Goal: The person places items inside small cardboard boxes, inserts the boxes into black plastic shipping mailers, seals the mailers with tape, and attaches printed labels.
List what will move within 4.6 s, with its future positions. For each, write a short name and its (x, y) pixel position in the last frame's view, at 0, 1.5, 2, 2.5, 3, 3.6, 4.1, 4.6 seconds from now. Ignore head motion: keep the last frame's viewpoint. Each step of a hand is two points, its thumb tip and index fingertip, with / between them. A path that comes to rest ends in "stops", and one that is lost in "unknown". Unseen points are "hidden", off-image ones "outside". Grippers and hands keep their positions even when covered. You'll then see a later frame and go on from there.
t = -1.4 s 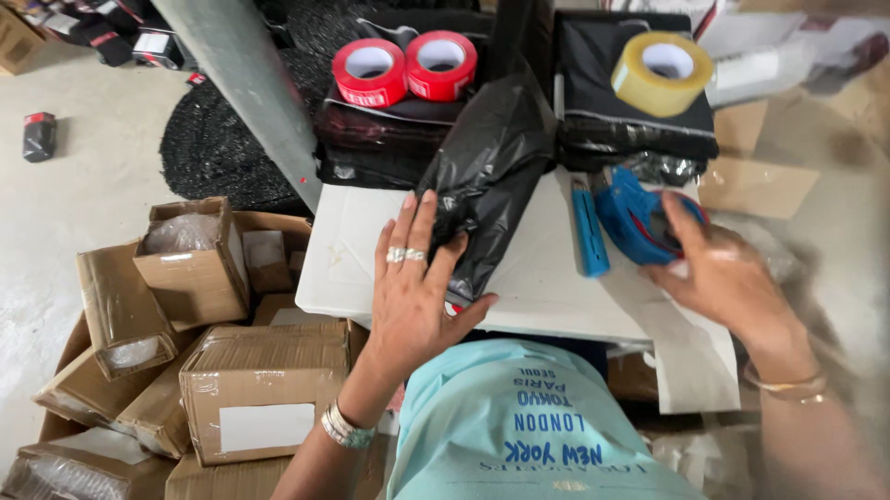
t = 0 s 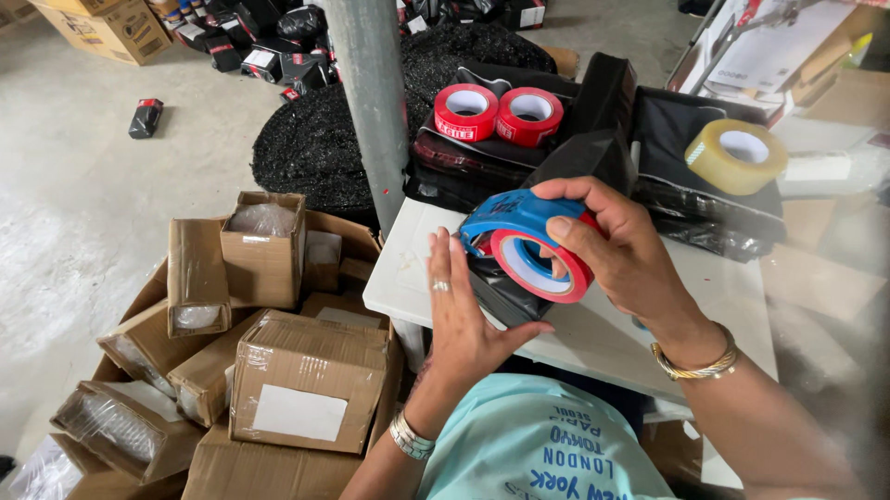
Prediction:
small black wrapped parcel: (535, 222) (538, 225) (545, 204) (535, 200) (529, 207) (597, 254) (550, 249) (550, 249)
blue tape dispenser with red tape: (531, 244) (639, 326) (699, 340) (713, 281) (751, 285) stops
white shipping label: (723, 458) (723, 458) (723, 458) (723, 458) (723, 458) (758, 426) (608, 230) (598, 203)
left hand: (547, 327)/(464, 249) (451, 295)/(518, 328) (548, 320)/(567, 277) (541, 324)/(538, 282) (447, 234)/(423, 193) (554, 250)/(537, 199) (579, 283)/(589, 233) (563, 247)/(554, 186)
right hand: (557, 222)/(540, 197) (660, 326)/(649, 303) (710, 345)/(697, 314) (702, 313)/(707, 272) (759, 355)/(797, 326) (790, 433)/(782, 429) (627, 254)/(610, 243) (624, 267)/(640, 257)

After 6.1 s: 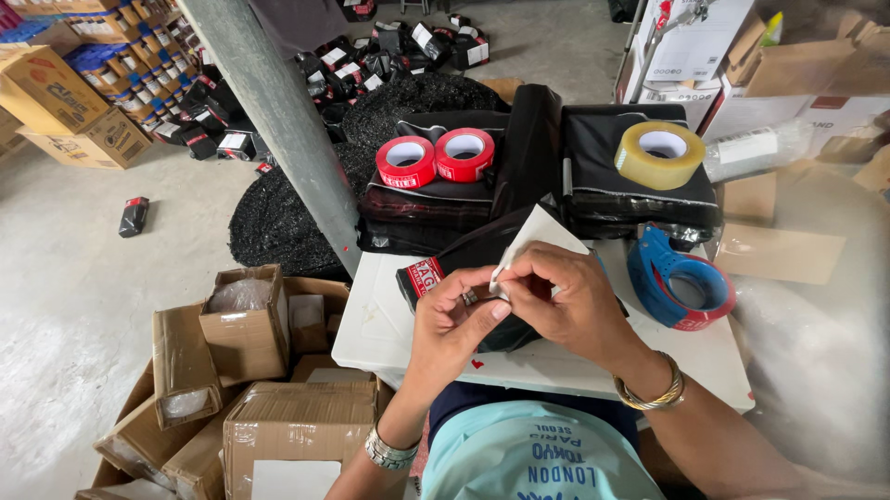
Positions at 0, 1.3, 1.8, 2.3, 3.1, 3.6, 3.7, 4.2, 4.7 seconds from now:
small black wrapped parcel: (484, 264) (511, 277) (511, 268) (492, 290) hidden hidden hidden hidden hidden
white shipping label: (540, 243) (489, 275) (481, 266) (480, 294) hidden hidden hidden hidden hidden
white label backing sheet: hidden (677, 318) (769, 474) hidden hidden hidden hidden hidden hidden
taped brown cardboard box: (299, 444) (299, 444) (299, 444) (299, 444) (299, 444) (299, 444) (289, 361) (276, 466) (297, 443)
white shipping label: (295, 481) (295, 481) (295, 481) (295, 481) (295, 481) (295, 481) (274, 392) outside (289, 483)
left hand: (499, 302)/(502, 275) (414, 284)/(446, 275) (542, 313)/(542, 259) (469, 347)/(425, 298) (468, 97)/(466, 22) (294, 283)/(273, 282) (290, 304)/(260, 316) (253, 465)/(203, 490) (222, 441)/(241, 474)
right hand: (505, 286)/(511, 283) (719, 305)/(715, 295) (789, 405)/(794, 366) (549, 285)/(558, 237) (502, 23)/(486, 9) (442, 216)/(430, 202) (433, 234)/(424, 220) (361, 323)/(352, 314) (352, 392)/(339, 379)

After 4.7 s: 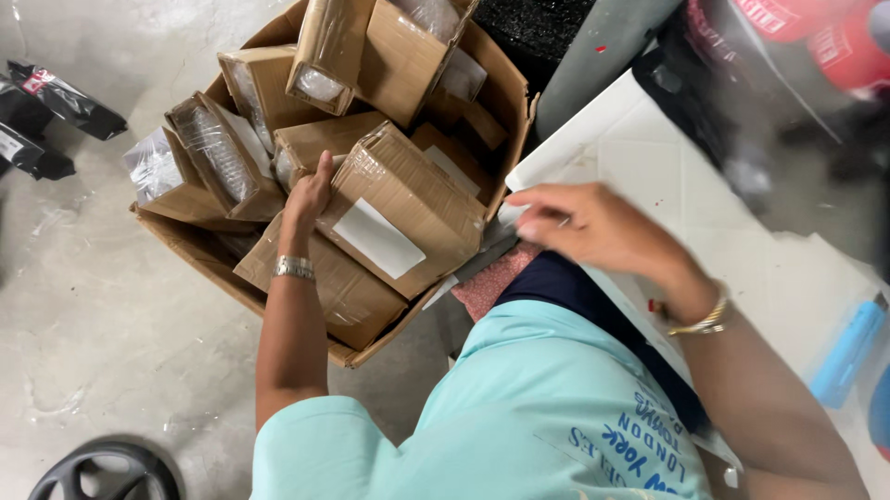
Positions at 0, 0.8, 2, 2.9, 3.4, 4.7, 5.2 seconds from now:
taped brown cardboard box: (399, 208) (413, 163) outside outside outside outside outside
white shipping label: (378, 239) (411, 217) hidden (800, 423) outside (820, 487) (835, 490)
left hand: (326, 152)/(325, 190) (309, 121)/(315, 127) outside outside outside outside (783, 63)/(830, 33)
right hand: (529, 228)/(514, 198) (466, 215)/(496, 174) outside (762, 426)/(769, 416) outside (849, 497)/(871, 437) outside

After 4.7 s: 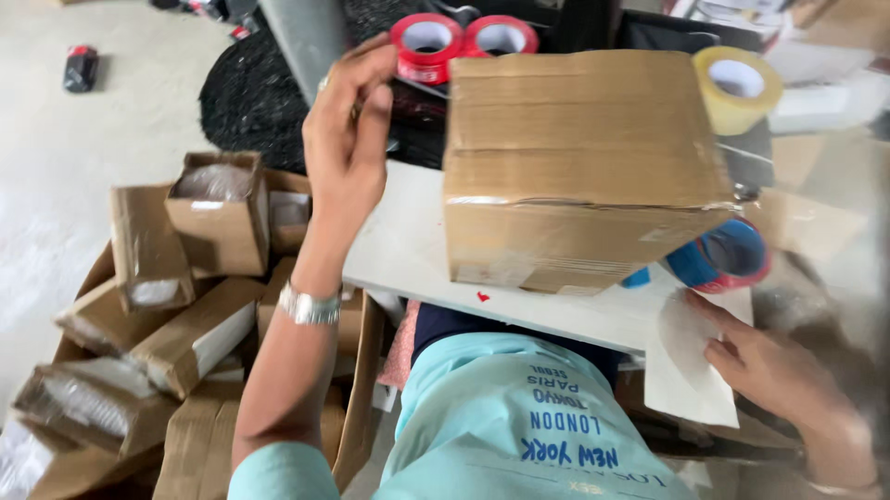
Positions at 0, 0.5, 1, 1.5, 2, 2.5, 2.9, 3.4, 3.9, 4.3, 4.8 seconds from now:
large black plastic mailer: (591, 25) (591, 25) outside outside outside outside outside outside outside hidden hidden
left hand: (381, 93)/(390, 62) (421, 119)/(429, 92) (545, 134)/(559, 115) (528, 135)/(536, 116) (543, 127)/(542, 107) (533, 72)/(545, 55) outside outside outside unknown
right hand: (714, 351)/(695, 296) (687, 196)/(678, 168) (577, 151)/(569, 116) (604, 114)/(594, 104) (575, 119)/(584, 111) (608, 85)/(619, 82) (635, 53)/(648, 29) outside outside (641, 27)/(671, 29) (809, 157)/outside

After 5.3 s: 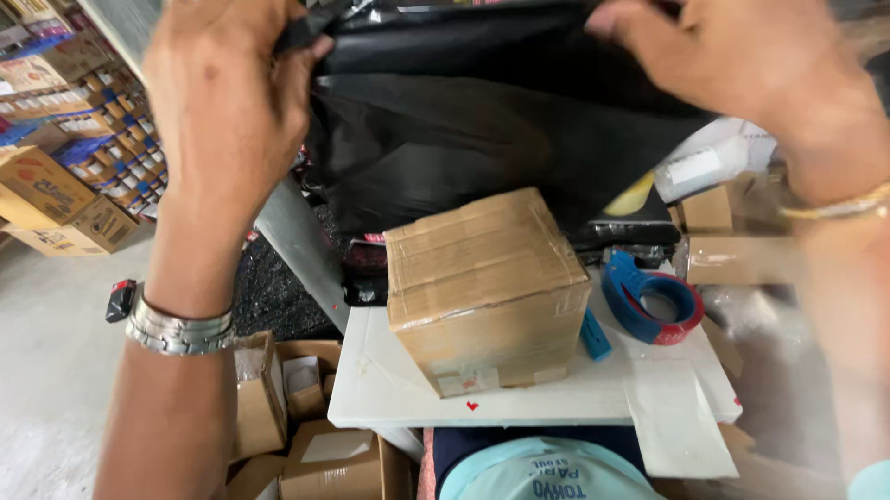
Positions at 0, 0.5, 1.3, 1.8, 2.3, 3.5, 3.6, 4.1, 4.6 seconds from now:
large black plastic mailer: (487, 111) (480, 145) (472, 154) (462, 189) (470, 241) (463, 229) (457, 222) (490, 248) (498, 275)
left hand: (296, 69)/(290, 52) (341, 140)/(324, 129) (383, 237)/(374, 236) (375, 257)/(366, 268) (389, 334)/(375, 335) (398, 374)/(399, 353) (394, 351)/(396, 324) (412, 344)/(414, 329) (418, 341)/(419, 327)
right hand: (618, 30)/(635, 28) (589, 61)/(610, 54) (548, 176)/(553, 179) (547, 202)/(555, 194) (621, 303)/(622, 295) (614, 309)/(595, 292) (601, 272)/(582, 259) (559, 305)/(555, 265) (586, 286)/(574, 267)

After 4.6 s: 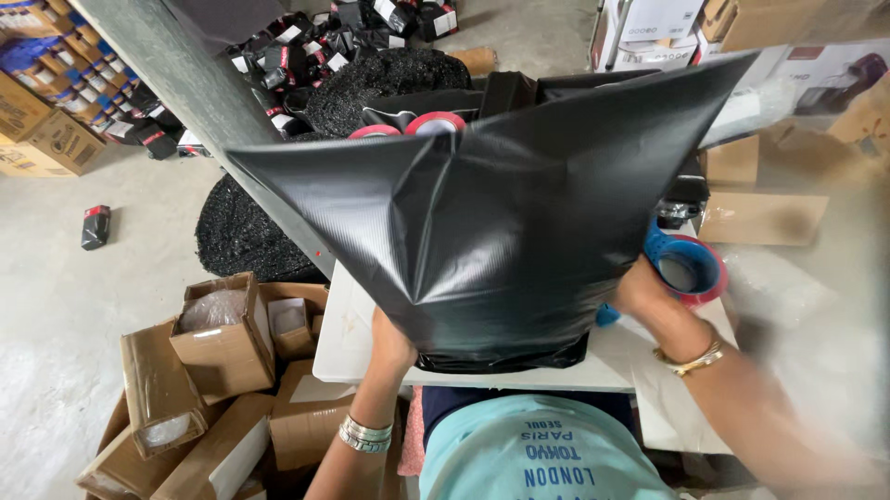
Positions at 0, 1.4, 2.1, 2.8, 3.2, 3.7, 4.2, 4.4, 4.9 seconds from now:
taped brown cardboard box: hidden (450, 288) (480, 326) hidden hidden hidden hidden hidden hidden
large black plastic mailer: (498, 229) (489, 240) (493, 236) (475, 268) (483, 287) (498, 272) (495, 248) (475, 242) (476, 270)
left hand: (411, 298)/(411, 283) (503, 321)/(535, 309) (440, 341)/(388, 295) (412, 405)/(377, 345) (559, 305)/(599, 253) (446, 352)/(449, 294) (399, 381)/(372, 322) (399, 370)/(376, 325) (375, 406)/(350, 349)
right hand: (592, 243)/(581, 222) (477, 308)/(449, 215) (500, 338)/(475, 268) (600, 322)/(598, 234) (619, 357)/(615, 302) (625, 370)/(615, 318) (484, 393)/(473, 389) (441, 356)/(428, 339) (612, 369)/(607, 311)

